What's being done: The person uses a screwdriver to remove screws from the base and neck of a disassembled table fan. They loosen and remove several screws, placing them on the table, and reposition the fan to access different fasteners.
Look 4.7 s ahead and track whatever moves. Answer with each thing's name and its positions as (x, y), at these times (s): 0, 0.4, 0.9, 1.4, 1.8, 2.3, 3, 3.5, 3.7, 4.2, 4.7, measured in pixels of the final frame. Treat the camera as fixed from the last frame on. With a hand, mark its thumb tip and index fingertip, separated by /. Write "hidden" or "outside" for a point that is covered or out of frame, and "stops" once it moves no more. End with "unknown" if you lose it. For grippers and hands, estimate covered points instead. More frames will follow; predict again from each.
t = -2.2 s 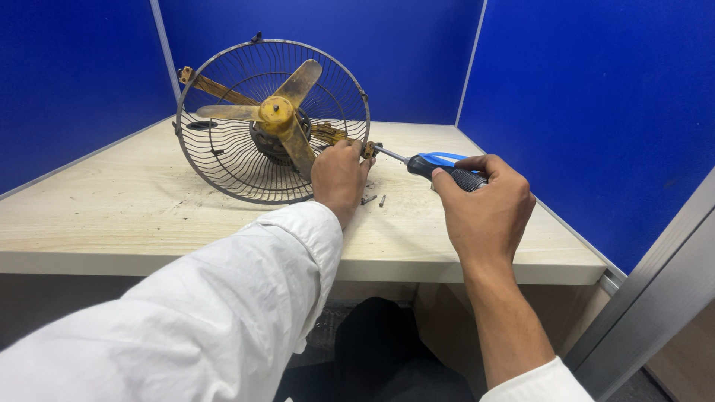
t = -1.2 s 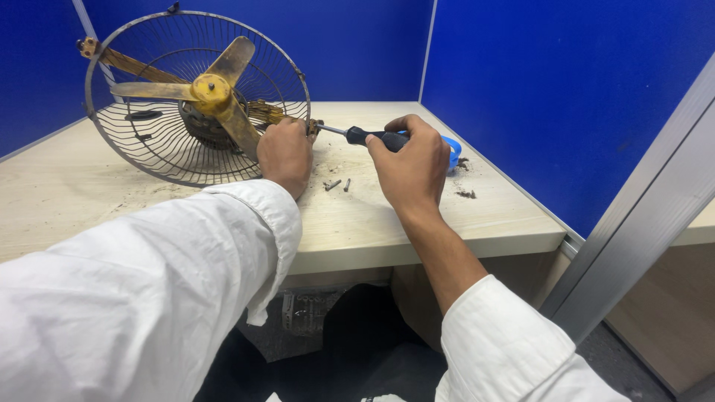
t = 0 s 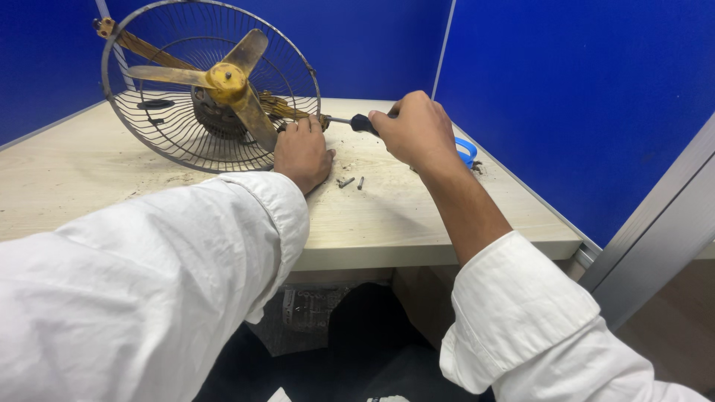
black-handled screwdriver: (363, 123) (365, 121) (364, 134) (356, 124) (365, 126) (358, 128) (368, 142) (346, 129) (357, 132) (365, 125) (352, 121)
left hand: (334, 152)/(311, 115) (325, 148)/(309, 117) (320, 154)/(308, 120) (317, 151)/(309, 123) (319, 150)/(310, 121) (321, 157)/(312, 128) (321, 156)/(310, 125) (318, 156)/(308, 123) (319, 157)/(307, 121) stops
right hand: (375, 120)/(389, 134) (375, 116)/(392, 116) (373, 122)/(382, 147) (373, 116)/(384, 121) (382, 122)/(392, 135) (370, 129)/(391, 131) (377, 140)/(386, 168) (349, 110)/(373, 108) (361, 116)/(368, 134) (375, 118)/(387, 132) (358, 100)/(378, 116)

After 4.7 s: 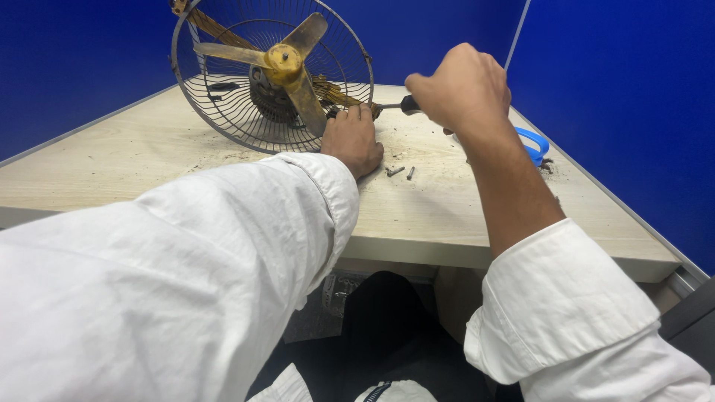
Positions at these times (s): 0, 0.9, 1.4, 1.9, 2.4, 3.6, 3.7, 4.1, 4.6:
black-handled screwdriver: (410, 105) (419, 125) (417, 137) (417, 134) (422, 121) (406, 100) (407, 101) (410, 98) (418, 100)
right hand: (419, 82)/(438, 101) (446, 134)/(414, 136) (438, 132)/(421, 145) (448, 131)/(430, 146) (438, 108)/(446, 112) (415, 86)/(439, 89) (413, 84)/(437, 99) (417, 82)/(439, 89) (426, 110)/(436, 87)

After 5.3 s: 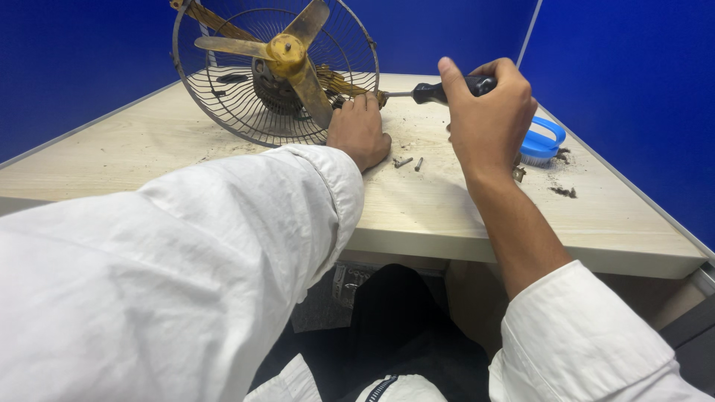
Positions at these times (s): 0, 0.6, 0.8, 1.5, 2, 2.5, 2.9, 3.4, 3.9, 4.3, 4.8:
black-handled screwdriver: (429, 93) (428, 81) (426, 83) (427, 85) (428, 89) (429, 92) (426, 87) (426, 86) (424, 84) (429, 86) (422, 79)
right hand: (447, 66)/(465, 85) (447, 60)/(465, 62) (447, 61)/(467, 59) (441, 53)/(469, 63) (441, 70)/(470, 56) (448, 73)/(471, 69) (449, 48)/(466, 74) (456, 53)/(468, 69) (436, 75)/(474, 55) (456, 66)/(473, 63) (432, 58)/(456, 63)

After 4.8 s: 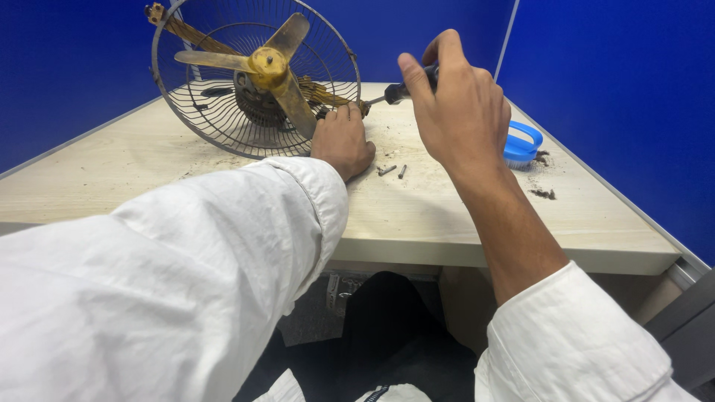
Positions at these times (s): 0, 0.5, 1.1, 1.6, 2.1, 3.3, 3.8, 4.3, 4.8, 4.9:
black-handled screwdriver: (400, 92) (403, 96) (399, 100) (398, 103) (395, 109) (390, 111) (399, 117) stops
right hand: (408, 72)/(432, 76) (417, 59)/(440, 79) (404, 78)/(433, 87) (397, 108)/(427, 89) (405, 101)/(423, 115) (397, 92)/(412, 110) (390, 105)/(411, 110) (400, 111)/(423, 118) (407, 107)/(422, 116) (418, 106)/(430, 107)

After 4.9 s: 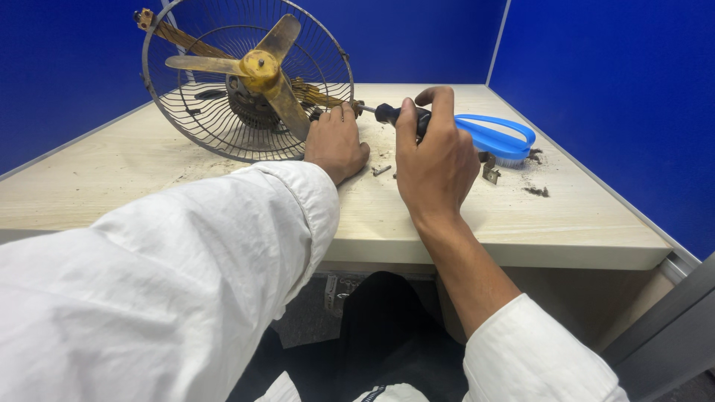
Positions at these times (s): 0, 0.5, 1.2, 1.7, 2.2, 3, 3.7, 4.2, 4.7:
right hand: (407, 104)/(419, 106) (404, 108)/(425, 100) (400, 107)/(419, 98) (393, 116)/(412, 99) (403, 117)/(426, 91) (404, 109)/(421, 100) (430, 107)/(442, 111) (403, 110)/(417, 97) (390, 121)/(408, 123)

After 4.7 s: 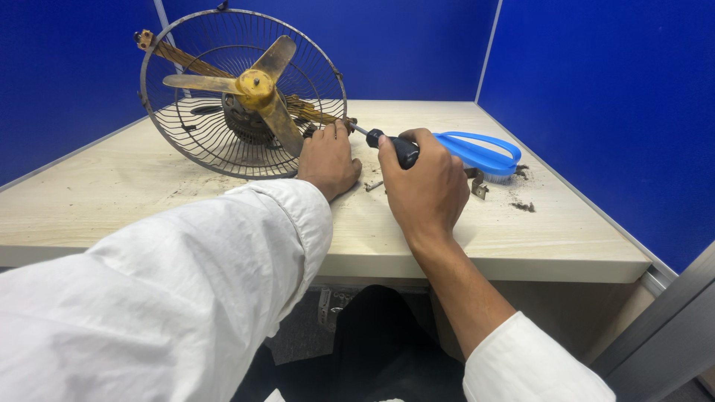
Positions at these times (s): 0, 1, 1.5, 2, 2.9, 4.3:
right hand: (384, 140)/(401, 142) (401, 135)/(413, 138) (400, 137)/(412, 133) (358, 143)/(382, 141) (366, 142)/(386, 130) (373, 119)/(386, 141)

